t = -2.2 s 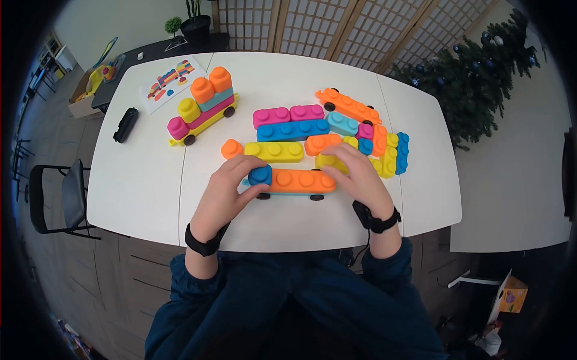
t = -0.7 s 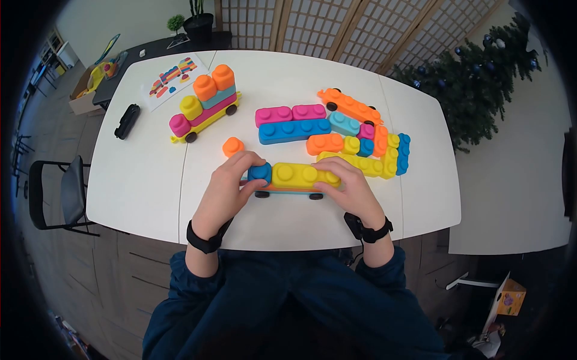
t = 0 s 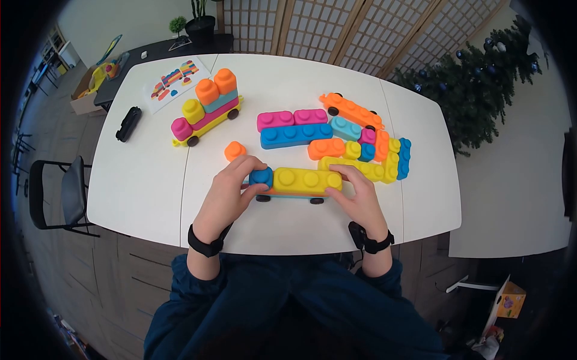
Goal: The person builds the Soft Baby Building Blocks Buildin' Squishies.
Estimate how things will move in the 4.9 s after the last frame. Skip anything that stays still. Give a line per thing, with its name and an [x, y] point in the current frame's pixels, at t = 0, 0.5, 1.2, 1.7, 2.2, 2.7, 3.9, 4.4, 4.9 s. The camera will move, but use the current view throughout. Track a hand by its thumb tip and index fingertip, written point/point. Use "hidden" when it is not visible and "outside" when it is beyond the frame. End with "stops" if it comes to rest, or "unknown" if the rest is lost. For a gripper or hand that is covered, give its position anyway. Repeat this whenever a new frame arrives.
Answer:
pink two-stud block: [275, 120] [275, 120] [274, 116] [270, 164] [272, 175] stops
pink two-stud block: [310, 116] [310, 116] [310, 116] [310, 116] [310, 116] [310, 116] [313, 113] [335, 161] [322, 178]
left hand: [263, 185]/[263, 166] [259, 171]/[259, 155] [266, 117]/[262, 107] [256, 169]/[255, 150] [257, 182]/[259, 162] [275, 186]/[265, 155] stops
right hand: [326, 187]/[332, 166] [328, 189]/[333, 170] [328, 189]/[333, 169] [326, 189]/[331, 170] [324, 189]/[328, 169] [325, 188]/[327, 168] [322, 110]/[327, 102] [349, 163]/[355, 150] [326, 179]/[331, 162]

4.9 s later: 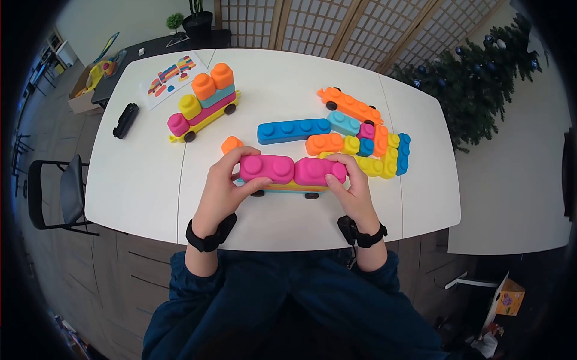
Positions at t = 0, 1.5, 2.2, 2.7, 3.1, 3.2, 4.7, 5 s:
pink two-stud block: [267, 168] [269, 174] [269, 174] [269, 174] [269, 174] [269, 174] [268, 184] [268, 184]
pink two-stud block: [320, 172] [320, 171] [319, 177] [319, 177] [319, 177] [319, 177] [316, 184] [316, 185]
long blue four-stud block: [293, 130] [293, 130] [291, 117] [294, 138] [292, 160] stops
left hand: [271, 178]/[257, 151] [246, 149]/[252, 138] [265, 126]/[263, 108] [251, 159]/[250, 122] [255, 176]/[253, 140] [255, 176]/[253, 139] [258, 171]/[257, 140] [259, 176]/[256, 141]
right hand: [324, 174]/[329, 156] [329, 176]/[333, 155] [328, 176]/[334, 155] [343, 160]/[360, 124] [341, 163]/[347, 142] [340, 163]/[346, 143] [341, 169]/[343, 145] [340, 173]/[343, 147]

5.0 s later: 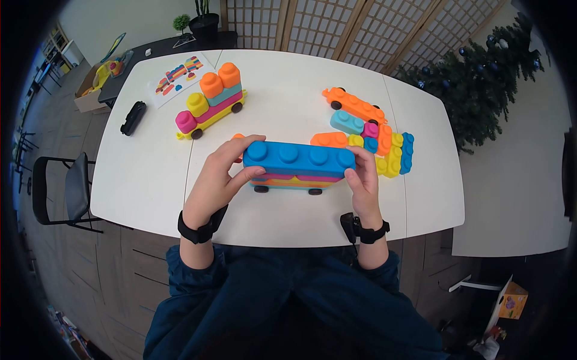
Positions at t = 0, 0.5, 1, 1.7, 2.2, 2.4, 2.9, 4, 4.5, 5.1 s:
teal wheeled base with long orange block: [288, 186] [289, 188] [288, 187] [290, 176] [292, 177] [292, 177] [292, 177] [291, 103] stops
small blue block: hidden hidden hidden [260, 168] [261, 168] [261, 168] [261, 168] [265, 87] [267, 91] [268, 91]
yellow three-stud block: [299, 183] [300, 183] [300, 181] [302, 171] [303, 171] [303, 171] [303, 171] [303, 92] stops
pink two-stud block: [273, 176] [274, 177] [273, 174] [273, 164] [274, 164] [274, 164] [274, 164] [278, 78] [279, 84] [280, 84]
pink two-stud block: [320, 179] [319, 179] [319, 177] [320, 166] [319, 166] [319, 166] [319, 166] [320, 85] [319, 90] [319, 90]
long blue four-stud block: [299, 158] [300, 159] [299, 157] [301, 147] [301, 147] [301, 147] [301, 147] [304, 66] [302, 73] [304, 72]
small orange block: [238, 144] [238, 144] [238, 144] [239, 146] [238, 115] [261, 131] [259, 136] [270, 46] [270, 56] [272, 55]
yellow wheeled car with stacked blocks: [212, 106] [212, 106] [212, 106] [212, 106] [212, 106] [212, 106] [212, 106] [212, 106] [212, 106] [229, 100]
left hand: [265, 171]/[262, 137] [263, 170]/[262, 133] [260, 158]/[263, 131] [241, 137]/[234, 114] [241, 126]/[235, 99] [255, 143]/[265, 104] [253, 152]/[268, 111] [262, 77]/[258, 58] [256, 75]/[252, 54] [222, 89]/[233, 68]
right hand: [344, 169]/[347, 144] [342, 169]/[346, 145] [343, 167]/[347, 142] [342, 155]/[344, 131] [341, 156]/[345, 132] [341, 156]/[345, 132] [340, 157]/[344, 132] [328, 88]/[337, 73] stops

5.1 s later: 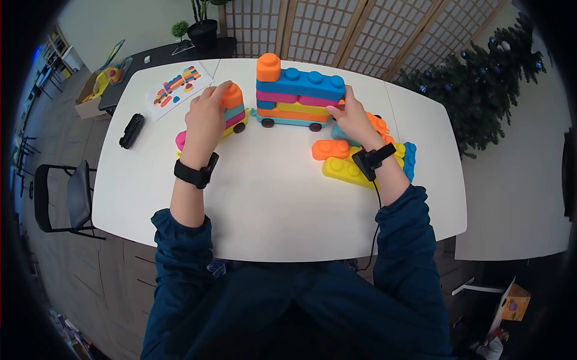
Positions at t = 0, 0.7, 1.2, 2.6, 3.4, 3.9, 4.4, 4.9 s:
yellow wheeled car with stacked blocks: [225, 117] [214, 126] stops
orange wheeled base: [376, 123] [357, 115] [380, 91] [302, 193] [301, 193] [302, 198] [297, 202] [295, 202]
blue three-stud block: [410, 160] [410, 160] [410, 160] [410, 160] [413, 160] [306, 176] [295, 188] [291, 189]
left hand: [220, 103]/[229, 80] [265, 148]/[257, 123] [259, 170]/[251, 142] [271, 203]/[273, 176] [272, 205]/[271, 171] [273, 188]/[267, 143] [270, 197]/[272, 172] [266, 197]/[269, 176]
right hand: [327, 102]/[335, 87] [362, 125]/[361, 109] [387, 116]/[394, 97] [357, 175]/[364, 161] [412, 166]/[421, 169] [333, 182]/[332, 165] [320, 192]/[316, 175] [315, 194]/[313, 178]

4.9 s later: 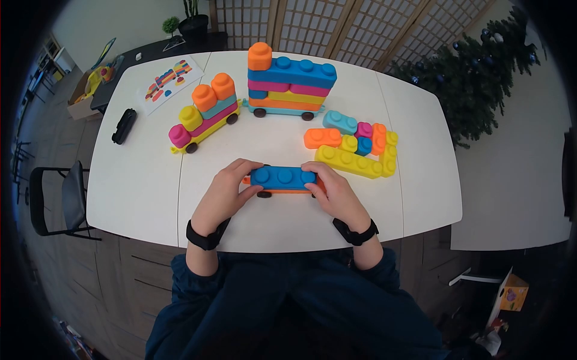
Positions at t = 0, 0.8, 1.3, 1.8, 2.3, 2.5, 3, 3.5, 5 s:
blue three-stud block: [283, 177] [280, 178] [279, 179] [280, 178] [280, 178] [279, 177] [278, 178] [280, 178] [288, 188]
small yellow block: [349, 143] [349, 143] [349, 142] [333, 169] [323, 179] [323, 179] [322, 178] [321, 184] [321, 184]
orange two-stud block: [323, 138] [323, 138] [323, 138] [323, 138] [323, 138] [323, 138] [323, 138] [323, 138] [270, 170]
left hand: [259, 186]/[261, 165] [260, 185]/[260, 163] [260, 184]/[259, 163] [260, 184]/[259, 163] [260, 184]/[259, 161] [260, 183]/[259, 160] [258, 183]/[257, 162] [259, 183]/[258, 161] [253, 176]/[250, 153]
right hand: [308, 183]/[305, 166] [304, 183]/[303, 164] [350, 143]/[356, 130] [336, 168]/[344, 154] [320, 182]/[326, 167] [319, 182]/[326, 167] [318, 180]/[326, 166] [352, 155]/[356, 145] [282, 173]/[288, 156]

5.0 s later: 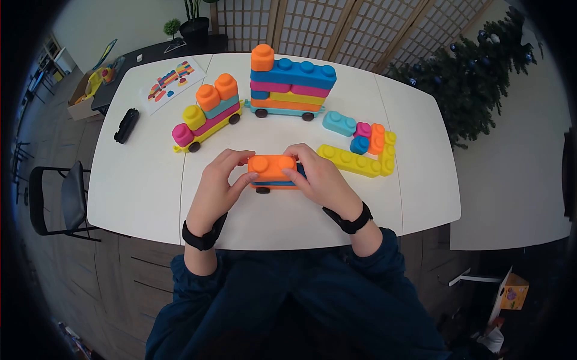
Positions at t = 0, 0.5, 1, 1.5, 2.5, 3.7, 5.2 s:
orange two-stud block: [377, 139] [377, 139] [377, 139] [378, 138] [319, 168] [315, 169] [312, 170]
yellow two-stud block: [388, 159] [388, 159] [388, 159] [388, 159] [388, 159] [388, 159] [354, 130]
left hand: [256, 174]/[253, 151] [256, 174]/[252, 155] [269, 178]/[261, 155] [268, 178]/[260, 154] [267, 177]/[259, 154] [267, 177]/[257, 155] [262, 179]/[252, 153]
right hand: [284, 170]/[290, 154] [282, 174]/[288, 157] [309, 160]/[314, 139] [375, 141]/[386, 139] [330, 172]/[331, 155] [315, 179]/[315, 161] [362, 140]/[372, 128]

